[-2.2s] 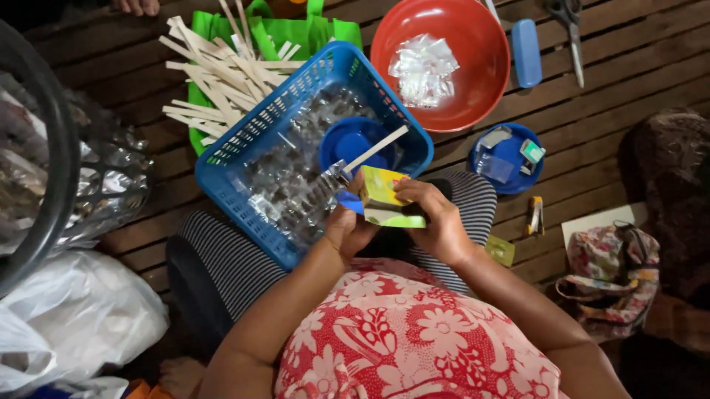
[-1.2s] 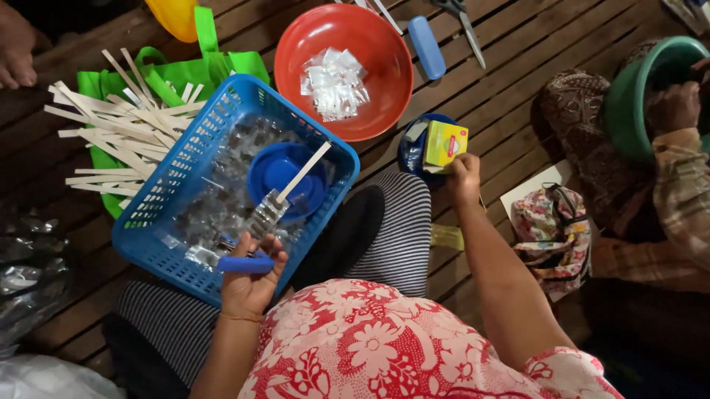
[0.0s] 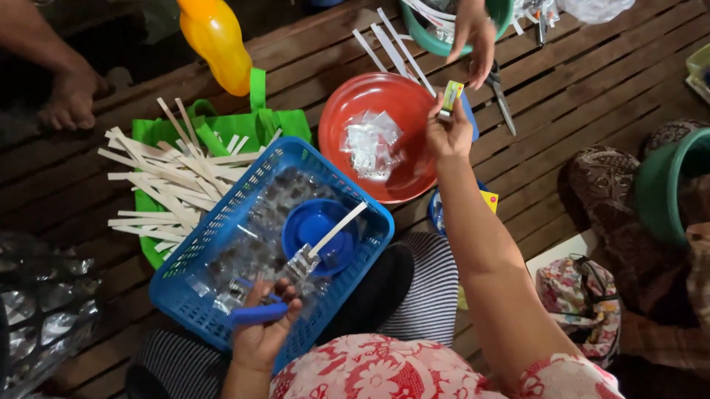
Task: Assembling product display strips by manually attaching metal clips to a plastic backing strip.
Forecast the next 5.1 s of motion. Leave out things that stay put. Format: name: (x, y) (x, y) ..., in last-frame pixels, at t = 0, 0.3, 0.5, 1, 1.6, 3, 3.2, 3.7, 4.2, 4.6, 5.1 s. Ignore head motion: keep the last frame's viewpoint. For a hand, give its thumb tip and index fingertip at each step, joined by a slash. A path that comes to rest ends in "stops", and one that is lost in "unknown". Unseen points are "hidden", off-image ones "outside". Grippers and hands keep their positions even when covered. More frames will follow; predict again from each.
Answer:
blue stapler: (259, 313) (274, 308) (271, 320) (213, 364) (180, 353) (249, 339) (261, 338) (282, 331) (298, 338) (314, 334) (323, 333)
small yellow staple box: (450, 99) (387, 178) (349, 232) (371, 212) (405, 122) (400, 135) stops
left hand: (259, 281)/(273, 280) (280, 278)/(288, 281) (278, 286)/(289, 294) (220, 329)/(227, 330) (185, 324)/(192, 325) (276, 324)/(255, 333) (293, 331)/(262, 335) (312, 320)/(289, 311) (335, 328)/(317, 326) (289, 303)/(316, 309) (276, 284)/(318, 292)
right hand: (458, 99)/(447, 93) (399, 176)/(383, 172) (362, 226)/(341, 229) (381, 203)/(380, 217) (412, 129)/(412, 124) (322, 251)/(325, 254) (309, 247)/(308, 246) (324, 254)/(322, 247) (337, 299)/(319, 298) (326, 373)/(320, 355) (358, 398)/(349, 390)

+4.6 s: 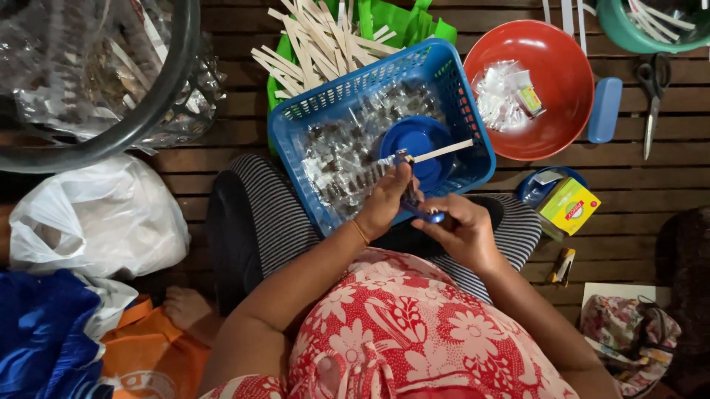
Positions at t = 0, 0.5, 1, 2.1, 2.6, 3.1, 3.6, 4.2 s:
blue stapler: (413, 195) (426, 194) (441, 205) (415, 203) (408, 200) (419, 203) (420, 200) (436, 198)
left hand: (404, 161)/(414, 184) (404, 138)/(431, 165) (433, 147)/(448, 186) (398, 149)/(420, 176) (393, 151)/(413, 177) (404, 153)/(423, 180) (405, 152)/(425, 178) (433, 159)/(451, 162)
right hand: (413, 227)/(418, 208) (434, 256)/(430, 246) (496, 216)/(492, 193) (469, 176)/(469, 163) (523, 265)/(512, 253) (515, 247)/(523, 240) (517, 238)/(527, 231) (446, 168)/(454, 161)

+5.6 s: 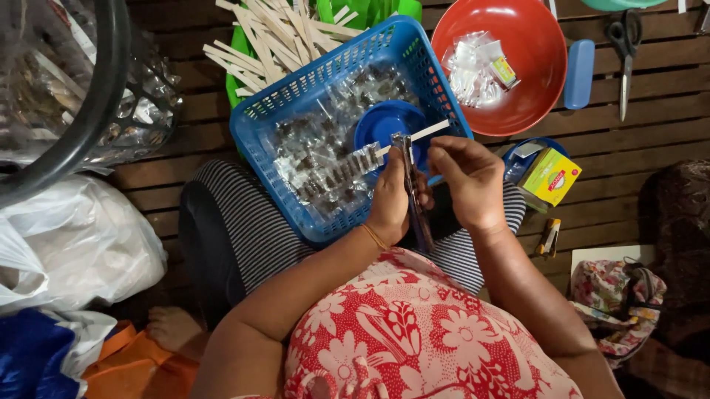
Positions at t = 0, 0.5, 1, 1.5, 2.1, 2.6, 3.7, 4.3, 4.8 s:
blue stapler: (413, 193) (473, 145) (502, 128) (407, 187) (415, 147) (414, 149) (407, 179) stops
strip of metal staples: hidden hidden hidden hidden hidden hidden (418, 158) (413, 144) (399, 137)
left hand: (393, 151)/(420, 172) (481, 157)/(458, 129) (501, 142)/(471, 127) (402, 122)/(417, 154) (435, 150)/(425, 132) (427, 156)/(419, 146) (393, 127)/(415, 143) (379, 129)/(407, 146) (381, 138)/(403, 149)
right hand: (433, 151)/(433, 141) (477, 123)/(458, 117) (483, 120)/(472, 114) (439, 135)/(423, 119) (458, 124)/(436, 99) (434, 143)/(430, 126) (413, 172)/(419, 160) (414, 150)/(433, 138) (399, 147)/(414, 137)

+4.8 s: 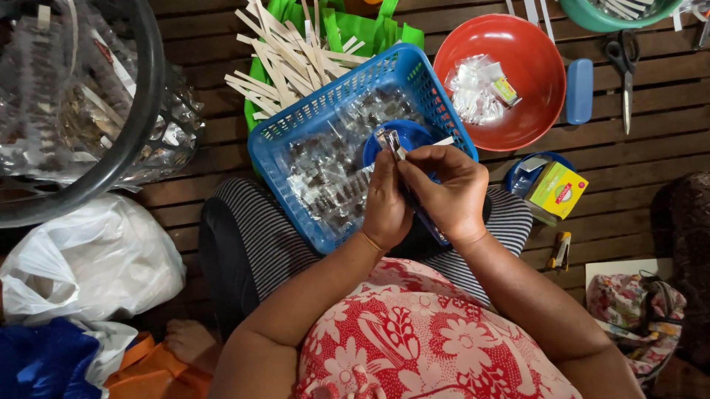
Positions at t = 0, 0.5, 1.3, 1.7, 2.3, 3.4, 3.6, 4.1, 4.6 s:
blue stapler: (410, 188) (411, 189) (404, 186) (406, 186) (414, 181) (464, 166) (491, 191) (490, 228) (488, 222)
left hand: (385, 156)/(405, 165) (385, 154)/(408, 162) (381, 150)/(400, 158) (385, 163)/(404, 171) (399, 171)/(418, 182) (457, 178)/(459, 163) (481, 202)/(484, 185) (360, 146)/(362, 145) (354, 119)/(340, 121)
right hand: (401, 164)/(414, 154) (397, 163)/(411, 157) (438, 203)/(437, 180) (410, 220)/(417, 198) (421, 182)/(429, 172) (476, 176)/(446, 186) (505, 193)/(464, 189) (494, 207)/(489, 196) (487, 202)/(484, 188)

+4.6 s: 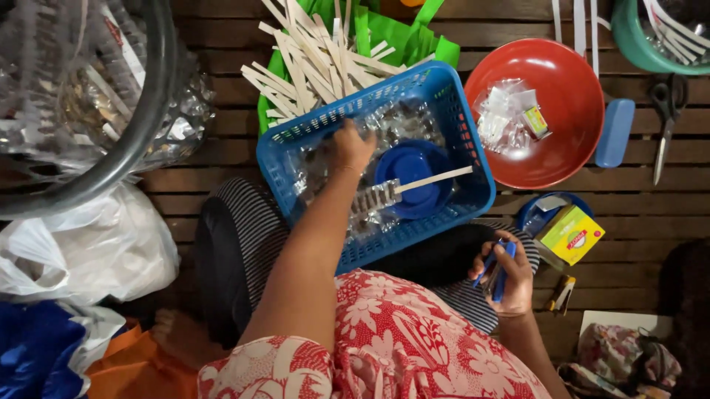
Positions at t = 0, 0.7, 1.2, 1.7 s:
blue stapler: (496, 269) (478, 275) (482, 294) (487, 296)
small clear plastic packet: hidden (426, 227) (455, 252) (459, 252)
left hand: (372, 131)/(356, 131) (416, 218)/(414, 215) (442, 221)/(449, 227) (456, 244)/(454, 234)
right hand: (498, 248)/(498, 233) (474, 230)/(463, 214) (470, 250)/(467, 245) (505, 247)/(473, 239)

